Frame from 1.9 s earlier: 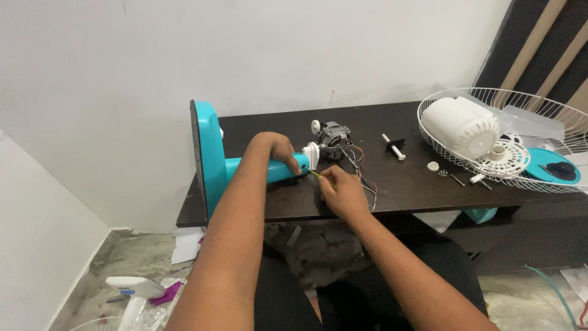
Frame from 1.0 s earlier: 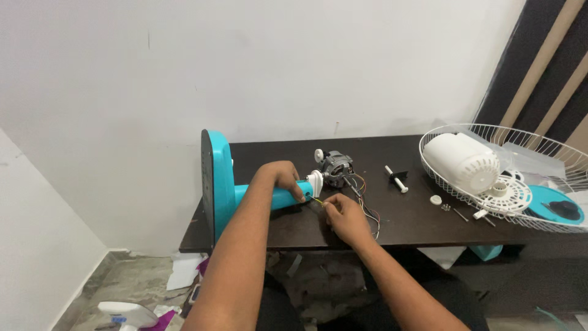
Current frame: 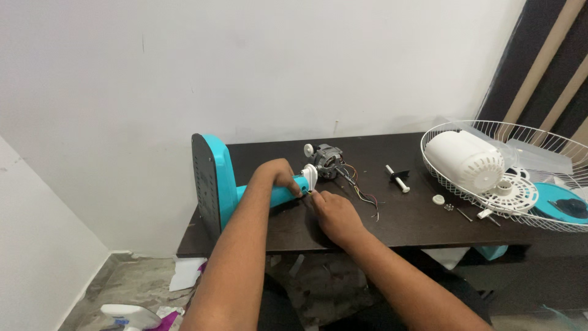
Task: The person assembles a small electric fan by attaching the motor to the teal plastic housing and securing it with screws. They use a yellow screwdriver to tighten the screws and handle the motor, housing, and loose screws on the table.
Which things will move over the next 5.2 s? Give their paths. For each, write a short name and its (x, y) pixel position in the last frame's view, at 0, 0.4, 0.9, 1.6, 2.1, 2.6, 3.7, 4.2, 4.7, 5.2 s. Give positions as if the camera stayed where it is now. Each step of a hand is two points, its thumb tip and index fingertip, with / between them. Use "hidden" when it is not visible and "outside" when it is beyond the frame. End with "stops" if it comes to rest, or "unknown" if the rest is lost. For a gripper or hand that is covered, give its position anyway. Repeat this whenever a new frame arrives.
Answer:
yellow screwdriver: (314, 194) (314, 195) (314, 196) (318, 200) (314, 199) (315, 198) (321, 200) (325, 200) (317, 215) (326, 206)
right hand: (318, 205)/(313, 192) (317, 197)/(322, 198) (317, 208)/(316, 197) (322, 195)/(311, 207) (320, 210)/(321, 205) (316, 200)/(323, 201) (314, 201)/(324, 202) (319, 195)/(325, 194) (307, 217)/(309, 212) (318, 208)/(319, 199)

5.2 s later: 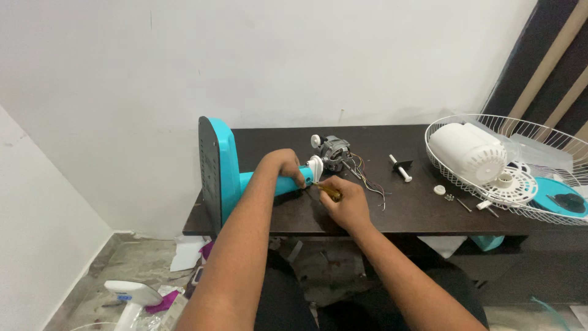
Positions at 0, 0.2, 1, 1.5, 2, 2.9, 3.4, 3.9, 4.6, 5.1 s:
left hand: (299, 188)/(294, 175) (300, 187)/(295, 175) (299, 188)/(294, 174) (304, 175)/(294, 169) (308, 173)/(299, 167) stops

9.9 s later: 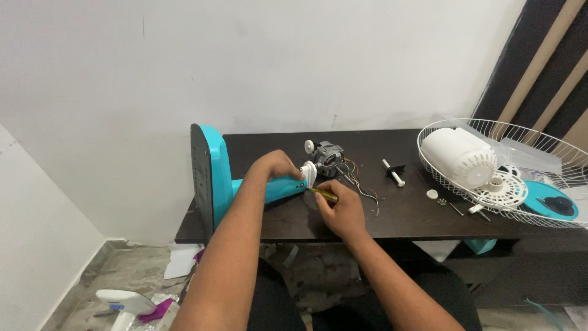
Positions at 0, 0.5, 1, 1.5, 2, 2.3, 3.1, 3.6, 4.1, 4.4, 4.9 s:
right hand: (318, 194)/(319, 189) (316, 194)/(320, 188) (320, 190)/(318, 188) (318, 190)/(318, 188) (320, 188)/(322, 189) (317, 197)/(316, 191) (317, 197)/(317, 189) (318, 195)/(317, 189) (320, 193)/(319, 189) (321, 194)/(324, 185) (307, 202)/(315, 187)

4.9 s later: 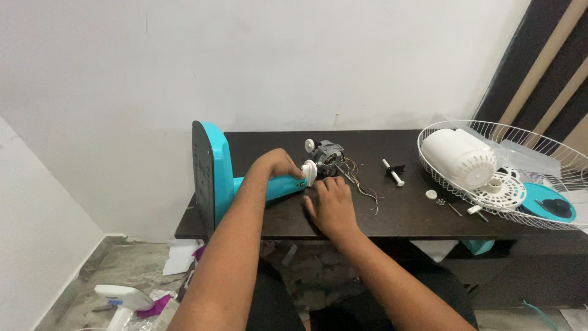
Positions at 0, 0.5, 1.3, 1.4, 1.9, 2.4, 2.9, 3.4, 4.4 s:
right hand: (306, 201)/(315, 185) (301, 187)/(308, 185) (301, 190)/(308, 183) (301, 191)/(307, 184) (302, 195)/(305, 182) (303, 192)/(308, 183) (303, 191)/(307, 183) stops

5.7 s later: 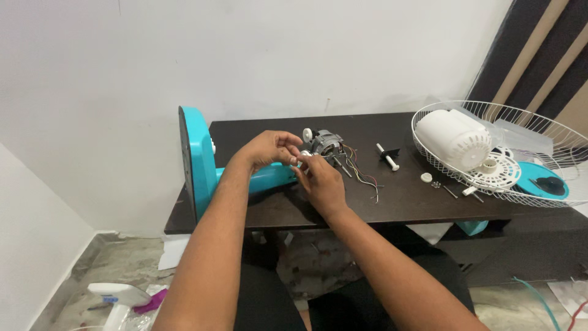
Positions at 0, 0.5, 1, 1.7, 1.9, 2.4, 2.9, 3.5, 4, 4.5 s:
small metal screw: hidden (298, 162) (305, 159) (303, 163) (303, 162) (303, 163) (325, 159) (366, 171) (394, 179) (393, 171)
left hand: (293, 161)/(299, 144) (295, 156)/(296, 143) (300, 159)/(286, 159) (294, 170)/(288, 163) stops
right hand: (293, 170)/(299, 158) (296, 169)/(300, 164) (300, 164)/(305, 160) (300, 165)/(305, 160) (300, 167)/(304, 162) (300, 167)/(303, 161) (322, 162)/(329, 156) (392, 178)/(398, 175) (393, 182)/(399, 179) (395, 187)/(395, 174)

